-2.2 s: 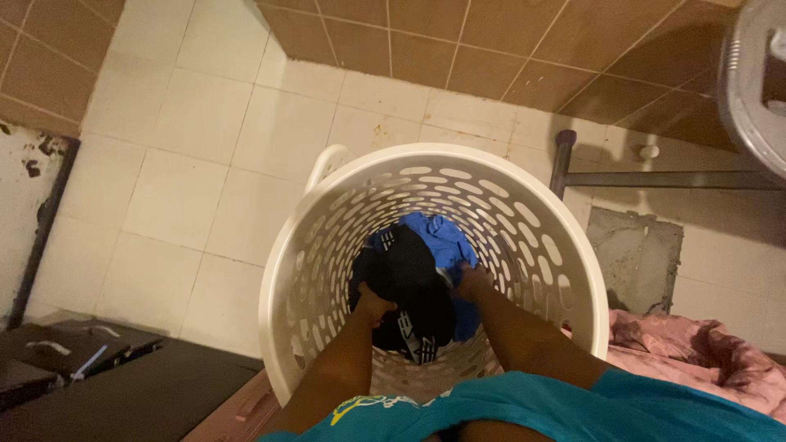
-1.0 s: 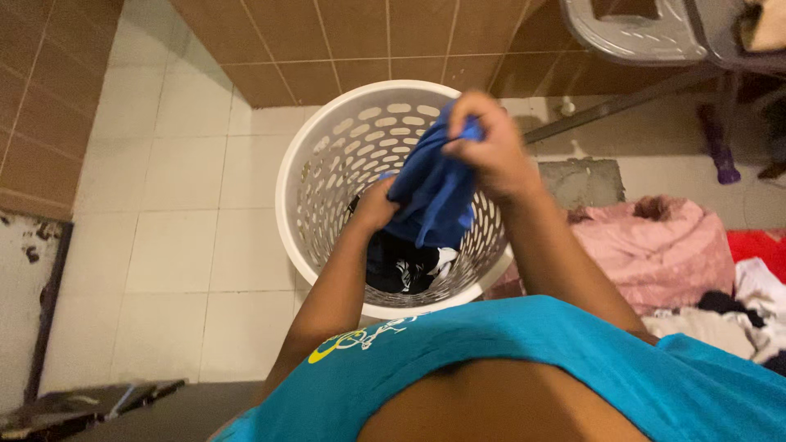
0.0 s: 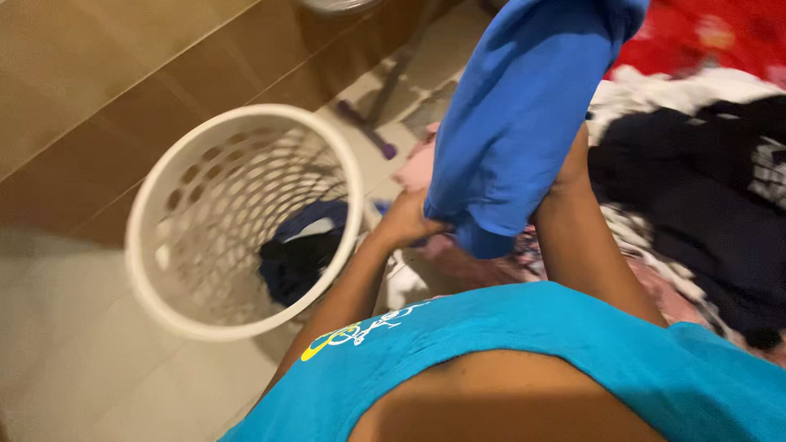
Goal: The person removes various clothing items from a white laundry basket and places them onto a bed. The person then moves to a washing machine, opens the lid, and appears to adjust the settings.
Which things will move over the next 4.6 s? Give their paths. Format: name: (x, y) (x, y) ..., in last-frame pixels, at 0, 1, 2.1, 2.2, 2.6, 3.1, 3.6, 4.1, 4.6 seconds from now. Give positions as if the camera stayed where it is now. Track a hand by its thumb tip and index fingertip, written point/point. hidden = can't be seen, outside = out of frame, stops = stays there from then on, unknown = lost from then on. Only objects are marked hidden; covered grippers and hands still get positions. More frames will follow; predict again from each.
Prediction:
bright blue garment: (528, 110) (737, 200) (713, 208) stops
dark navy garment: hidden hidden hidden hidden (266, 260) (266, 260) (276, 241) (276, 249) (216, 221)
left hand: (447, 227)/(442, 187) (694, 217)/(731, 158) (501, 237)/(495, 220) (470, 229)/(467, 208) (330, 209)/(326, 192) (288, 232)/(281, 227) (308, 272)/(290, 273) (289, 256)/(292, 264) (220, 213)/(224, 218)
right hand: (543, 100)/(536, 58) (681, 224)/(738, 169) (544, 204)/(561, 170) (489, 202)/(492, 176) (315, 198)/(298, 180) (273, 228)/(273, 218) (294, 219)/(276, 191) (326, 261)/(309, 242) (271, 232)/(248, 216)

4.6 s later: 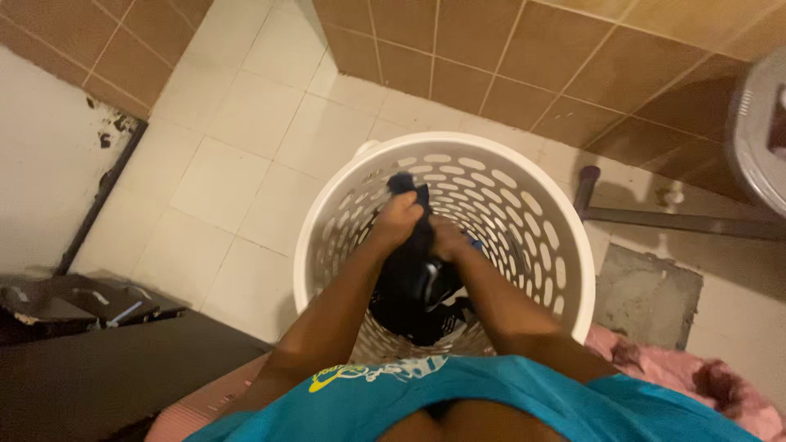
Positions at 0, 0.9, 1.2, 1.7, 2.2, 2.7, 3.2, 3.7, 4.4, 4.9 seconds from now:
dark navy garment: (411, 246) (503, 382) outside outside outside outside outside outside stops
left hand: (419, 210)/(415, 213) (492, 392)/(522, 351) outside outside outside outside outside outside (439, 334)/(455, 318) (430, 259)/(425, 242)
right hand: (427, 250)/(429, 214) (544, 419)/(536, 364) outside outside outside outside outside outside (418, 363)/(436, 321) (437, 268)/(440, 247)

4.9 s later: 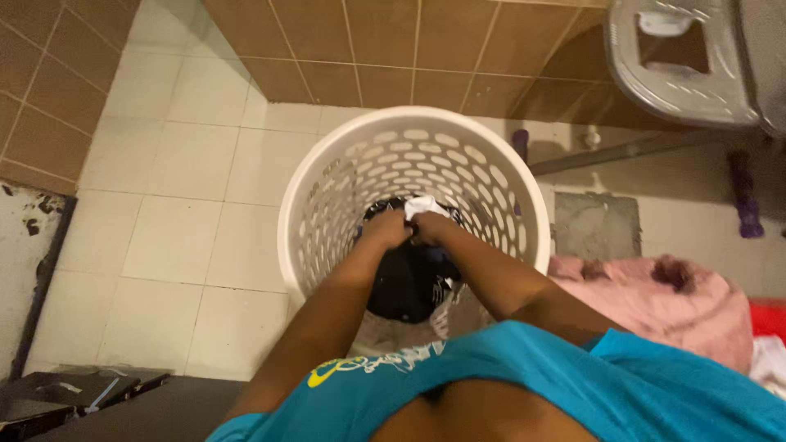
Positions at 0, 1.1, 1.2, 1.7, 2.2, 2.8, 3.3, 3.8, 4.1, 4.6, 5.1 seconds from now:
black garment with white lettering: (405, 270) (389, 229) (394, 228) (409, 226) (412, 278) outside outside outside outside outside outside
white sock: (421, 206) (411, 215) (408, 209) (444, 188) (582, 292) outside outside outside outside outside outside
left hand: (407, 235)/(398, 222) (399, 230)/(389, 219) (395, 222)/(386, 207) (390, 203)/(401, 189) (419, 261)/(421, 251) outside outside outside outside outside (560, 343)/(571, 330)
right hand: (415, 245)/(413, 227) (409, 243)/(407, 237) (403, 241)/(401, 235) (450, 193)/(450, 179) (605, 310)/(620, 288) outside outside outside outside outside (544, 381)/(550, 360)

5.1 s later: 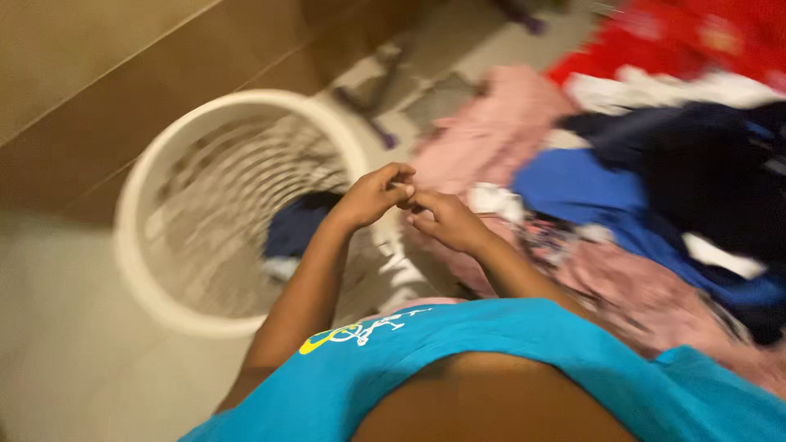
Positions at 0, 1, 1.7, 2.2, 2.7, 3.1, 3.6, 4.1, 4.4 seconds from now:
slate blue garment: (295, 231) (314, 245) (306, 255) (286, 226) (273, 204) (211, 187) (279, 145) (622, 121) (732, 166)
left hand: (407, 189)/(412, 175) (284, 214)/(281, 220) (303, 264)/(282, 263) (246, 205)/(239, 207) (242, 207)/(236, 202) (160, 212)/(147, 192) (239, 196)/(219, 164) (473, 176)/(483, 146) (482, 126)/(477, 112)
right hand: (414, 221)/(407, 205) (293, 207)/(286, 197) (319, 247)/(308, 236) (257, 205)/(266, 204) (221, 156)/(215, 145) (218, 180)/(208, 164) (322, 175)/(318, 111) outside outside

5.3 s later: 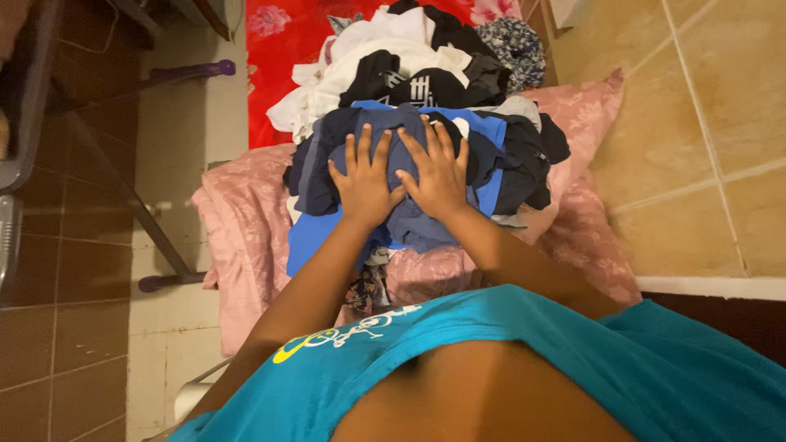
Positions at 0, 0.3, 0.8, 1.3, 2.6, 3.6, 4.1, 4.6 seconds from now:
slate blue garment: (395, 166) (393, 172) (377, 246) stops
left hand: (404, 187)/(387, 135) (403, 196)/(383, 143) (232, 376)/(221, 358) outside outside outside outside outside
right hand: (397, 173)/(401, 129) (399, 178)/(402, 135) (301, 248)/(284, 241) outside outside outside outside outside

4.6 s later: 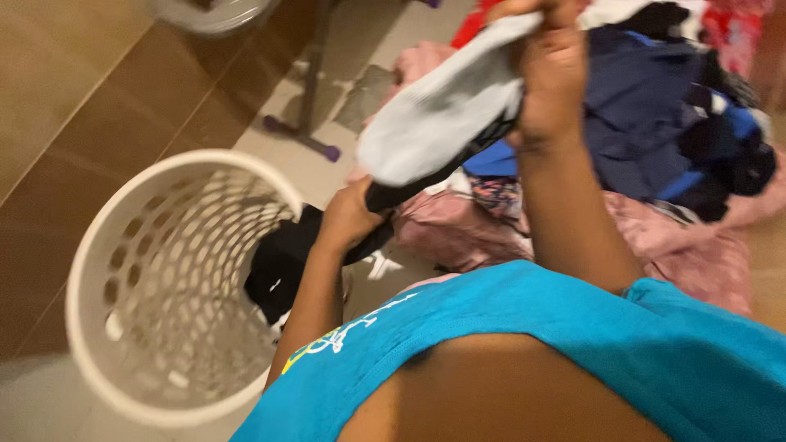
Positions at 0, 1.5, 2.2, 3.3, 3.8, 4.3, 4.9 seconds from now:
light grey sock: (442, 108) (754, 54) (680, 122) hidden hidden hidden hidden
black garment with white logos: (393, 196) (694, 43) (616, 75) hidden hidden hidden hidden
black garment with lettered waistband: (307, 312) (307, 312) (307, 312) (307, 312) (307, 312) (283, 284) (253, 286)
left hand: (387, 212)/(378, 182) (605, 129)/(647, 62) (376, 199)/(371, 175) (250, 275)/(244, 281) (287, 310)/(285, 312) (275, 310)/(274, 313) (257, 306)/(256, 309)
right hand: (522, 29)/(521, 14) (615, 116)/(667, 63) (397, 177)/(379, 157) (259, 254)/(253, 245) (284, 264)/(273, 243) (307, 256)/(298, 251) (229, 275)/(228, 273)

